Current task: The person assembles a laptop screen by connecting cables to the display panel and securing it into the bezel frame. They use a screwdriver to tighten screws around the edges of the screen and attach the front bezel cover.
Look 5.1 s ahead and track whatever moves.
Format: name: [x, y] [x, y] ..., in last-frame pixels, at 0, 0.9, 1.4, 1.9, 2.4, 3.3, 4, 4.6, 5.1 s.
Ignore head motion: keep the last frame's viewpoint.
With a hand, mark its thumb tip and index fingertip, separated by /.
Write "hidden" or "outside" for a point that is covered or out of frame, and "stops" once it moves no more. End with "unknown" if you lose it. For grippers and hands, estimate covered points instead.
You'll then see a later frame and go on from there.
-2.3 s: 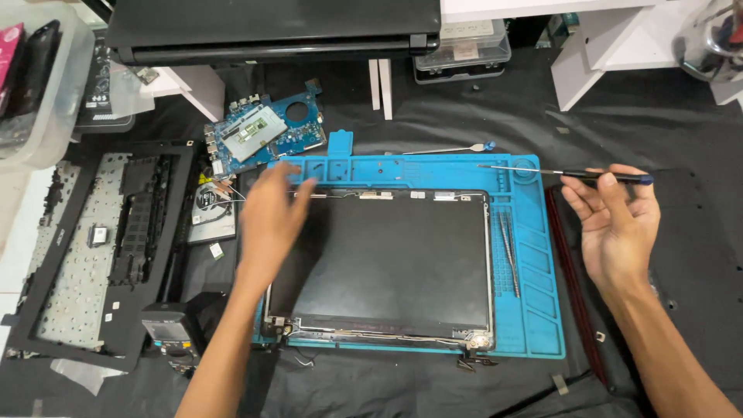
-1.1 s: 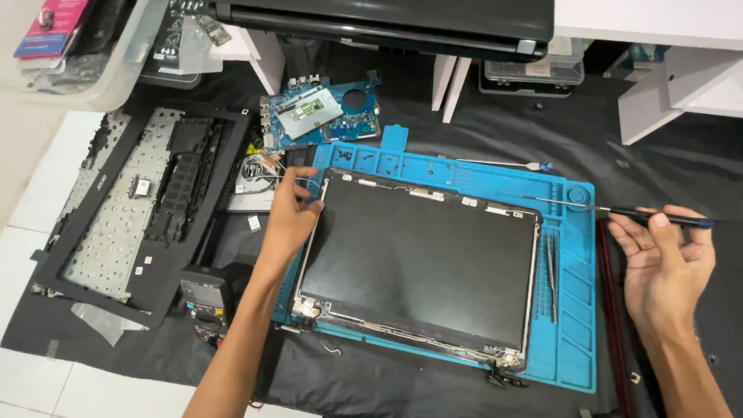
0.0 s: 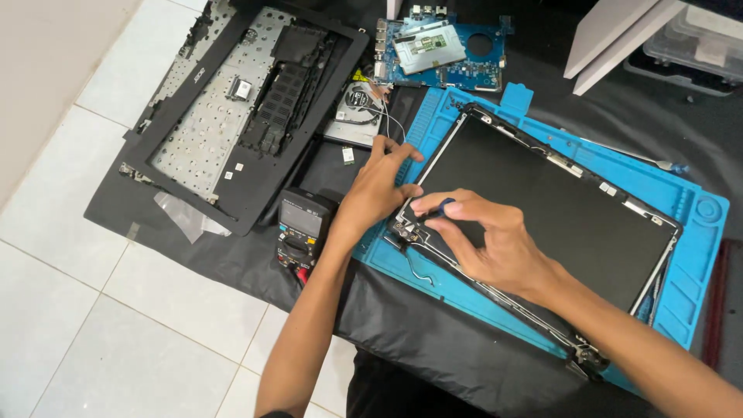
black precision screwdriver with blue cap: [439, 211] [413, 210] [418, 210] [429, 211] [427, 210] [416, 229] [560, 179] outside outside
black digital multimeter with leads: [302, 230] [302, 230] [302, 230] [311, 220] [319, 211] [310, 188] stops
left hand: [418, 192]/[417, 155] [413, 187]/[421, 161] [415, 181]/[422, 158] [350, 182]/[354, 146] [346, 221]/[306, 181] [341, 212]/[356, 191] [489, 145]/[498, 126] [547, 139]/[557, 140] [548, 132]/[558, 132]
right hand: [431, 229]/[444, 196] [405, 221]/[417, 195] [404, 228]/[429, 199] [433, 226]/[451, 206] [433, 221]/[440, 198] [414, 227]/[429, 209] [580, 176]/[638, 142] outside outside

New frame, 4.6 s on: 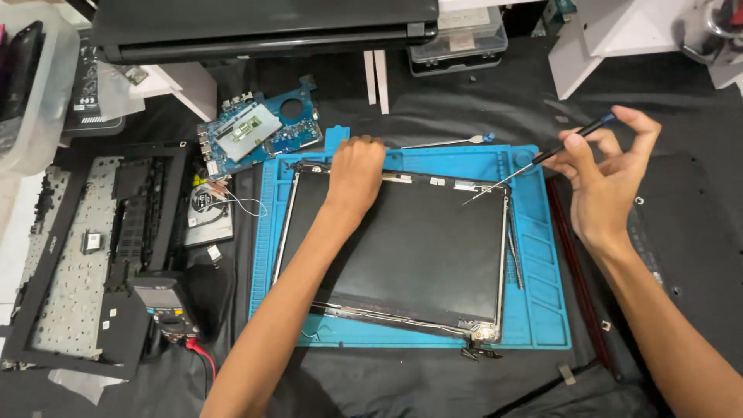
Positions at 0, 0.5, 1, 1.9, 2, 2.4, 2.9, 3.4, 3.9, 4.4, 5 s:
black precision screwdriver with blue cap: [546, 156] [544, 160] [572, 144] [574, 147] [573, 148] [591, 152] [560, 339] [538, 353] [550, 353] [551, 356] [552, 347]
left hand: [369, 162]/[376, 160] [372, 155]/[377, 153] [434, 180]/[434, 176] [456, 176]/[462, 182] [455, 177]/[461, 182] [451, 172]/[458, 176] [488, 297]/[510, 222] [481, 307]/[513, 222] [484, 308]/[516, 222] [483, 307]/[515, 222] [472, 326]/[518, 226]
right hand: [572, 141]/[615, 118] [568, 148]/[614, 123] [596, 141]/[648, 123] [603, 142]/[656, 128] [603, 141]/[658, 126] [616, 141]/[682, 131] [571, 338]/[609, 343] [530, 375]/[576, 374] [550, 375]/[588, 367] [556, 385]/[581, 377] [555, 371]/[577, 373]

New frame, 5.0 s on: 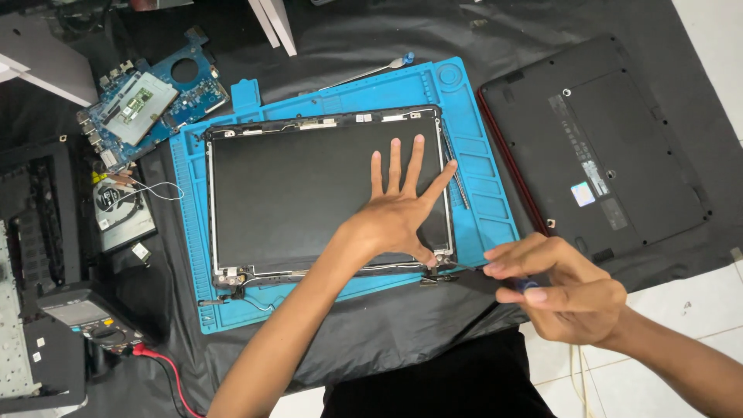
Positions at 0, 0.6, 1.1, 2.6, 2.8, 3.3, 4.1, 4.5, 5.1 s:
black precision screwdriver with blue cap: [497, 275] [482, 271] [488, 78] [478, 94] [479, 89] stops
left hand: [428, 271]/[452, 161] [426, 267]/[455, 165] [286, 139]/[286, 107] [342, 112]/[343, 100] [386, 123]/[380, 119] [401, 130]/[394, 127] stops
right hand: [506, 296]/[521, 295] [495, 288]/[501, 282] [498, 69]/[535, 11] [497, 78]/[492, 58] [500, 77]/[498, 59] [503, 77]/[505, 67] [499, 79]/[507, 72] stops

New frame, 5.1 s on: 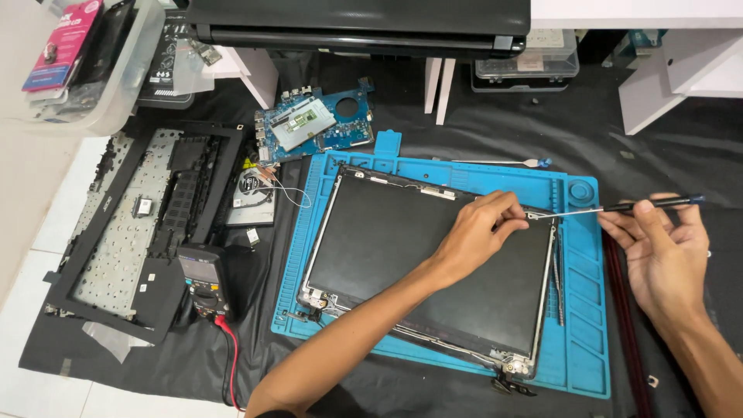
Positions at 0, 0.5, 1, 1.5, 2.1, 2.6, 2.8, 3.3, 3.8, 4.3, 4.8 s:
black precision screwdriver with blue cap: [621, 208] [622, 209] [619, 210] [620, 211] [628, 211] [620, 214] [595, 210] [362, 273] [323, 283] [318, 291] [312, 296]
laptop display panel in its lid: [430, 267] [430, 267] [432, 274] [431, 272] [428, 270] [450, 259] [441, 257] [441, 267] stops
left hand: [525, 223]/[516, 217] [341, 194]/[350, 161] [350, 222]/[326, 184] [347, 226]/[324, 191] [347, 225]/[323, 192] [369, 204]/[348, 173] [353, 212]/[333, 180] [328, 285]/[324, 245] [326, 288]/[321, 242] [321, 272]/[322, 243] [326, 275]/[323, 243]
right hand: [642, 210]/[651, 208] [644, 215]/[656, 208] [644, 217]/[657, 212] [647, 216]/[661, 207] [652, 219]/[664, 212] [651, 214]/[669, 199] [638, 215]/[634, 219] [378, 275]/[392, 251] [336, 296]/[315, 272] [327, 305]/[311, 279] [316, 305]/[305, 289]

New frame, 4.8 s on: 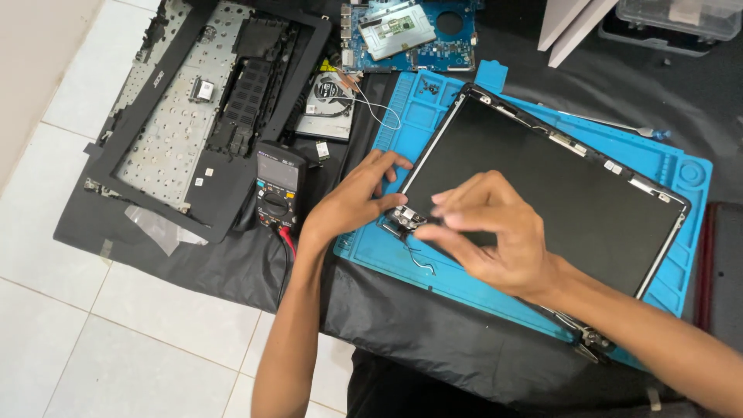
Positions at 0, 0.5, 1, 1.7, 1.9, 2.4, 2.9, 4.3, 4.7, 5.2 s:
black precision screwdriver with blue cap: [437, 219] [434, 217] [434, 215] [614, 162] [682, 165] [696, 191] [709, 174] [719, 351] [727, 336] [730, 344]
laptop display panel in its lid: [541, 214] [537, 217] [538, 219] [527, 213] [525, 217] [496, 215] [492, 205] [517, 200] stops
left hand: [405, 203]/[409, 169] [405, 199]/[409, 169] [406, 199]/[409, 168] [422, 182]/[412, 160] [427, 172]/[411, 151] [426, 156]/[413, 141] [426, 154]/[410, 138] [593, 316]/[616, 296] [593, 316]/[611, 294] [588, 316]/[605, 305]
right hand: [428, 230]/[442, 209] [433, 223]/[437, 203] [432, 227]/[450, 205] [632, 158]/[717, 124] [716, 160]/outside [739, 177]/outside outside [685, 353]/outside [723, 360]/outside [731, 370]/outside

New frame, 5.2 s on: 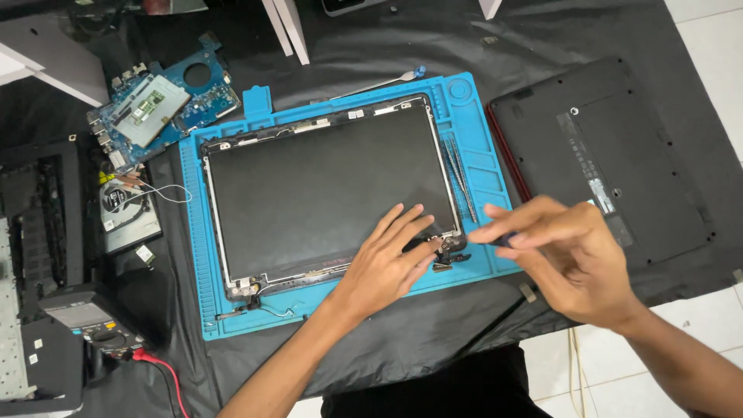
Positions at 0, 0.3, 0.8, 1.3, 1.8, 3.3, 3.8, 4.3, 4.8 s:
black precision screwdriver with blue cap: [490, 239] [490, 236] [488, 238] [498, 240] [493, 260] [484, 243] [470, 177] [379, 283] hidden
left hand: [431, 261]/[438, 243] [430, 260]/[435, 245] [426, 262]/[437, 244] [427, 262]/[435, 246] [426, 263]/[435, 247] [422, 265]/[431, 249] [420, 264]/[427, 251] [235, 238]/[214, 204] outside
right hand: [507, 256]/[532, 237] [505, 253]/[523, 235] [495, 255]/[511, 238] [512, 249]/[527, 231] [482, 280]/[517, 264] [505, 240]/[509, 227] [451, 137]/[459, 104] [279, 168]/[264, 147] [68, 262]/[12, 266]

